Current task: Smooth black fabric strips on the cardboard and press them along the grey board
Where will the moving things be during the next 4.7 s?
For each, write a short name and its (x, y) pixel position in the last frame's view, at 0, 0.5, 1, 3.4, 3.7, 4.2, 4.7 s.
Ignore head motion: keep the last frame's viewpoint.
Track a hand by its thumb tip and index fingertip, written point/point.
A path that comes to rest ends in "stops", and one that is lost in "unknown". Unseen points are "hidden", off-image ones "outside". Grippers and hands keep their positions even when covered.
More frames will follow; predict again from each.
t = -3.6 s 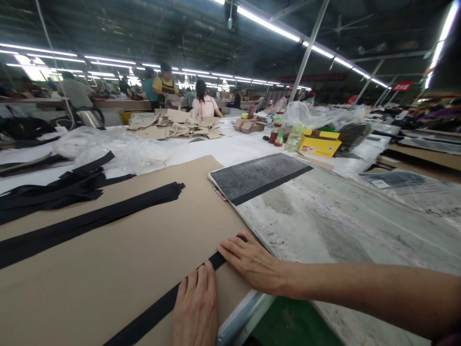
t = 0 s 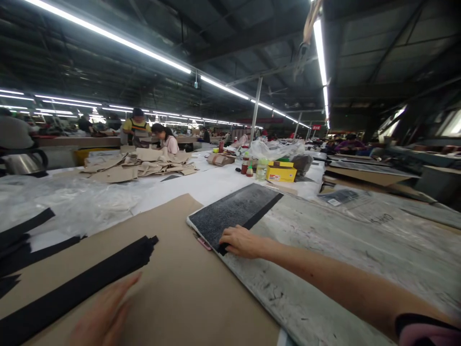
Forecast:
black fabric strip: (258, 215) (257, 217) (305, 196) hidden hidden outside hidden
left hand: (131, 296)/(139, 279) (214, 258)/(216, 240) (220, 263)/(226, 250) unknown
right hand: (227, 250)/(221, 247) (231, 243)/(229, 244) (368, 184)/(369, 186) (173, 341)/(166, 339) unknown

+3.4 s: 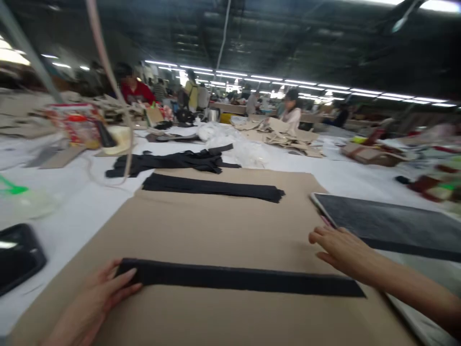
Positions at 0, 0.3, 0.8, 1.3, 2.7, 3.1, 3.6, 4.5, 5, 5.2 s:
black fabric strip: (241, 279) (226, 279) (213, 268) (209, 265) (201, 264) (213, 262) (226, 262) (248, 266) (263, 271) (265, 270)
left hand: (138, 270)/(131, 260) (136, 269)/(130, 263) (115, 300)/(132, 276) (121, 291)/(132, 269) (113, 290)/(124, 265) (113, 292)/(126, 266) (121, 280)/(138, 259) (130, 286)/(146, 261) (135, 275)/(144, 260) (174, 278)/(186, 260)
right hand: (311, 255)/(305, 249) (168, 266)/(162, 252) (142, 269)/(136, 265) (141, 263)/(133, 260) (135, 271)/(121, 264) (148, 265)/(139, 266) (156, 269)/(155, 271) (195, 275)/(187, 274) (215, 278)/(207, 276) (214, 278)/(210, 277)

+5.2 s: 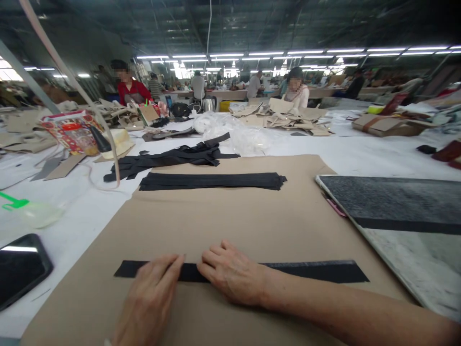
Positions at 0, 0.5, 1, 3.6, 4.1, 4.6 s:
black fabric strip: (256, 269) (225, 276) (235, 277) (300, 285) (297, 285) (215, 277)
left hand: (168, 278)/(181, 259) (181, 290)/(205, 266) (176, 289)/(207, 269) unknown
right hand: (210, 276)/(206, 274) (237, 278)/(238, 280) (266, 280)/(266, 283) (399, 302)/(379, 293) (356, 308)/(339, 284) (313, 309)/(297, 279)

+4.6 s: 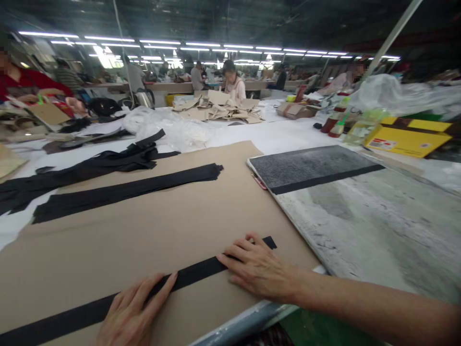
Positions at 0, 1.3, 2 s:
black fabric strip: (122, 298) (137, 293) (124, 300)
left hand: (134, 311)/(169, 279) outside (170, 300)/(176, 266)
right hand: (227, 279)/(216, 259) (191, 294)/(175, 285) (213, 284)/(211, 262)

